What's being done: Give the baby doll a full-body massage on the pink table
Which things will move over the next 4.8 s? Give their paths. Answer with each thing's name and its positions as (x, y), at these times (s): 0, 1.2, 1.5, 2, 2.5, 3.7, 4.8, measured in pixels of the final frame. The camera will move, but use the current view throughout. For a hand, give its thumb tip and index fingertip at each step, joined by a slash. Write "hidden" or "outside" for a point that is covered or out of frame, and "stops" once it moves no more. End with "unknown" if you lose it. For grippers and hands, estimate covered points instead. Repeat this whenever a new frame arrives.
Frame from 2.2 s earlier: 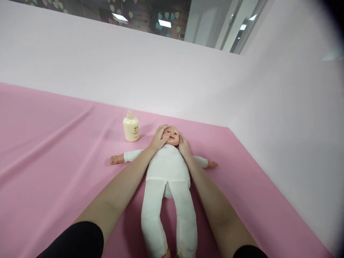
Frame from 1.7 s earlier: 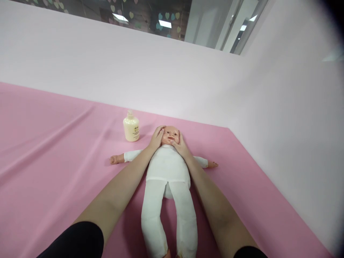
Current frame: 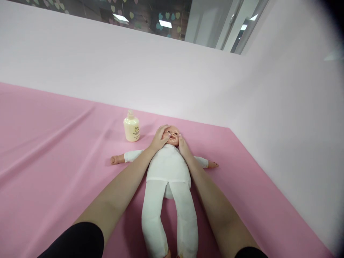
left hand: (170, 134)/(170, 127) (174, 145)/(170, 126) (171, 144)/(169, 125) (165, 140)/(169, 125) (171, 143)/(169, 125) (169, 136)/(168, 126) (162, 144)/(167, 126)
right hand: (179, 134)/(174, 132) (174, 143)/(179, 130) (178, 145)/(179, 130) (179, 146)/(179, 130) (175, 145)/(180, 131) unknown

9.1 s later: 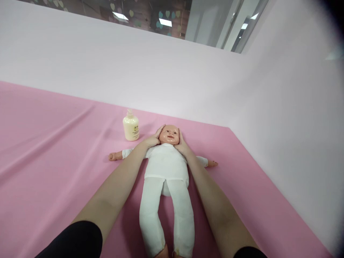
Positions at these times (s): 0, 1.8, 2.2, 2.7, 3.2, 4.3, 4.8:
left hand: (162, 144)/(164, 125) (166, 141)/(165, 125) (166, 141)/(166, 125) (168, 139)/(164, 127) (166, 140)/(166, 135) (142, 111)/(143, 103) (184, 166)/(186, 161)
right hand: (169, 146)/(180, 130) (173, 142)/(180, 129) (176, 141)/(179, 128) (173, 143)/(180, 130) (174, 144)/(179, 128) (174, 152)/(170, 147) (144, 194)/(140, 186)

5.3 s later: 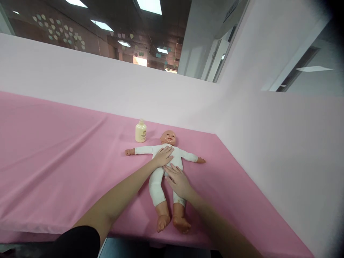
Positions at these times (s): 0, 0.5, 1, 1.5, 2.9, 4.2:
left hand: (173, 156)/(174, 150) (172, 167)/(177, 160) (171, 166)/(174, 165) (166, 155)/(170, 155) (163, 150)/(163, 146) (154, 149)/(153, 149)
right hand: (167, 177)/(163, 167) (168, 163)/(171, 154) (161, 154)/(157, 152) (169, 157)/(173, 150) (168, 154)/(170, 146) (185, 154)/(184, 152)

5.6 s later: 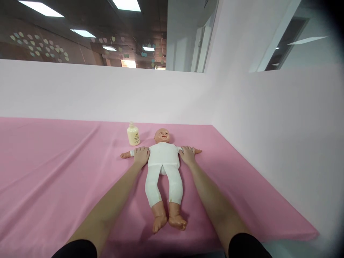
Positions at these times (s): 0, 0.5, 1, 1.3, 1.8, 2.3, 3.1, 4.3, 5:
left hand: (149, 151)/(148, 150) (150, 151)/(150, 150) (155, 154)/(156, 148) (156, 153)/(156, 148) (160, 155)/(162, 148) (179, 192)/(188, 186) (180, 181)/(185, 185) (161, 158)/(164, 150) (165, 160)/(167, 152)
right hand: (181, 150)/(180, 149) (179, 150)/(178, 148) (160, 164)/(155, 157) (151, 199)/(141, 189) (174, 156)/(174, 148) (174, 155)/(174, 148) (169, 161)/(165, 153) (167, 161)/(161, 155) (170, 158)/(168, 151)

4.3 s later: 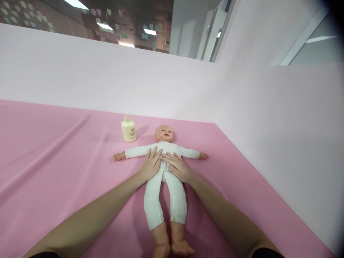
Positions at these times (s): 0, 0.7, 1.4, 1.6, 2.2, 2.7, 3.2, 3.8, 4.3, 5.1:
left hand: (160, 159)/(163, 150) (165, 162)/(167, 152) (164, 164)/(170, 155) (165, 164)/(170, 153) (164, 162)/(169, 154) (157, 156)/(158, 148) (155, 154)/(155, 150) (155, 155)/(153, 151) (156, 157)/(154, 149) (155, 153)/(136, 138)
right hand: (168, 165)/(160, 158) (171, 161)/(168, 151) (167, 166)/(159, 161) (168, 164)/(161, 157) (170, 160)/(168, 150) (178, 155)/(177, 148) (181, 154)/(180, 152) (182, 155)/(182, 159) (180, 156)/(182, 156) (191, 147)/(194, 142)

